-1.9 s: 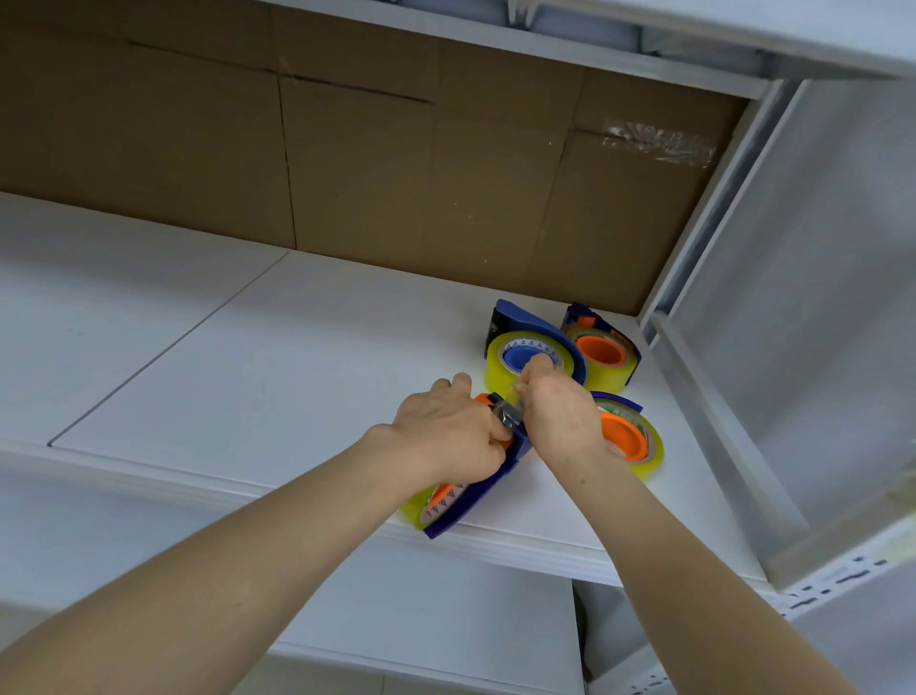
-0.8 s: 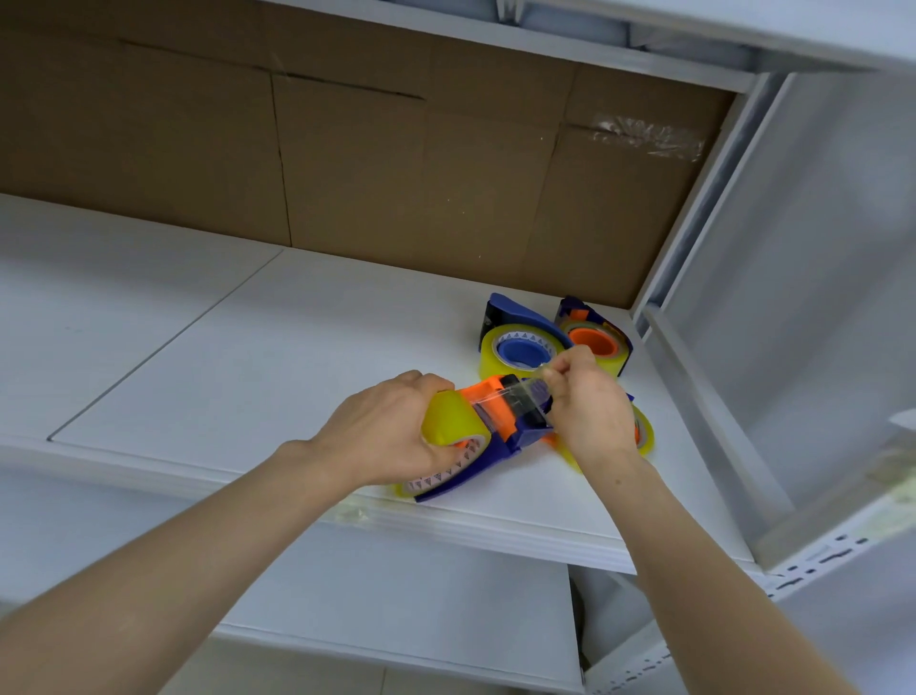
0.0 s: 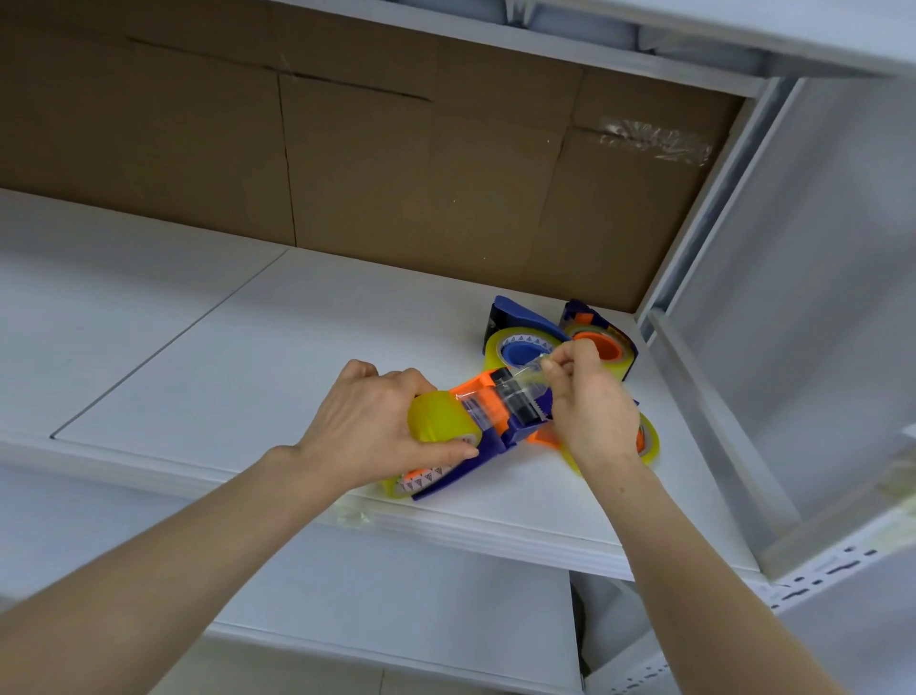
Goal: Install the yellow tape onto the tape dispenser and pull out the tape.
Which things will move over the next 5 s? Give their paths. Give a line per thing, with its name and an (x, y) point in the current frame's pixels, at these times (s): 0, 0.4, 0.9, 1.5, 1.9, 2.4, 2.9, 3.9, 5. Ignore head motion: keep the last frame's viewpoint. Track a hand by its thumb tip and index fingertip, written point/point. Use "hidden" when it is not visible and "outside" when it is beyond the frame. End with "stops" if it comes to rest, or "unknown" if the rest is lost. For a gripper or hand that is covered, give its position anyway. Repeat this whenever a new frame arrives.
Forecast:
blue and orange dispenser with yellow tape: (465, 430) (466, 433) (466, 433) (467, 441) (466, 435) (447, 450) (435, 451) (436, 445) (639, 333)
left hand: (479, 455)/(443, 392) (480, 455)/(442, 400) (489, 444)/(448, 389) (479, 471)/(452, 394) (480, 466)/(449, 391) (452, 445)/(430, 391) (417, 453)/(409, 396) (426, 446)/(408, 387) (667, 277)/(625, 337)
right hand: (548, 357)/(552, 358) (539, 373)/(539, 382) (538, 368)/(531, 370) (538, 371)/(535, 369) (552, 368)/(547, 369) (534, 381)/(530, 386) (502, 415)/(495, 417) (488, 374)/(484, 388) (678, 351)/(688, 342)

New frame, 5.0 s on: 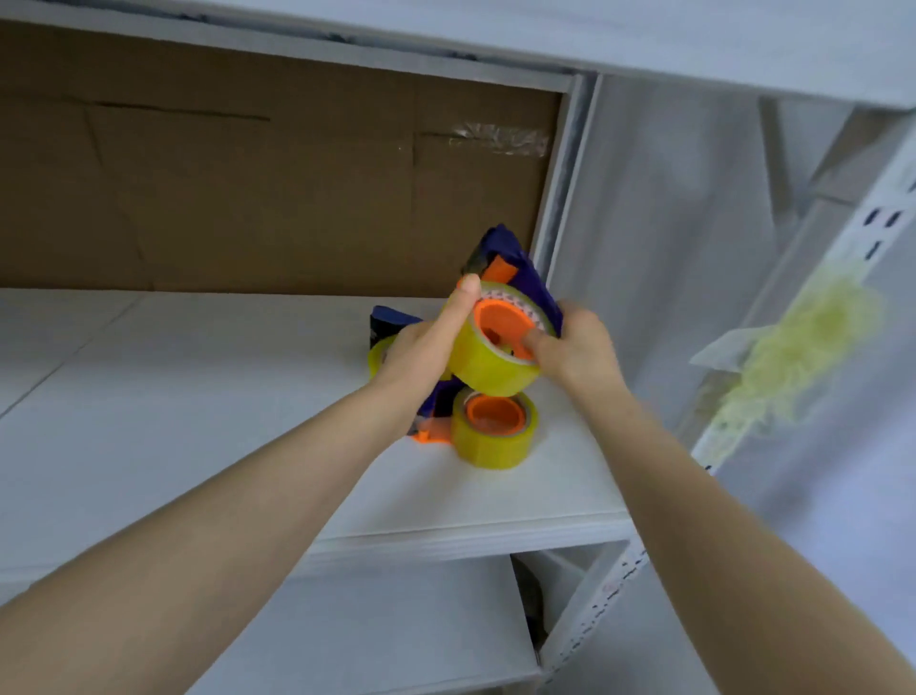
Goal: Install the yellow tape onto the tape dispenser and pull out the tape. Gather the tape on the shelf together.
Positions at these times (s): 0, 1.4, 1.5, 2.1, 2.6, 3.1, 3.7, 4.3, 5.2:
blue and orange dispenser with yellow tape: (502, 318) (550, 424) (560, 391) stops
pale yellow tape roll: hidden hidden hidden outside outside outside outside (36, 415) (301, 373)
brown tape roll: hidden hidden hidden outside outside outside outside (13, 534) (295, 462)
white tape roll with green core: hidden hidden hidden outside outside outside outside (131, 429) (320, 402)
clear tape roll with patterned core: hidden hidden hidden outside outside outside outside (31, 341) (323, 327)
left hand: (478, 265)/(474, 326) (404, 386)/(381, 341) (354, 391)/(336, 336) outside outside outside outside outside/(22, 363) (310, 340)/(336, 332)
right hand: (523, 329)/(535, 319) (484, 357)/(505, 323) (423, 362)/(450, 323) outside outside outside outside (32, 465)/(57, 446) (332, 388)/(332, 385)

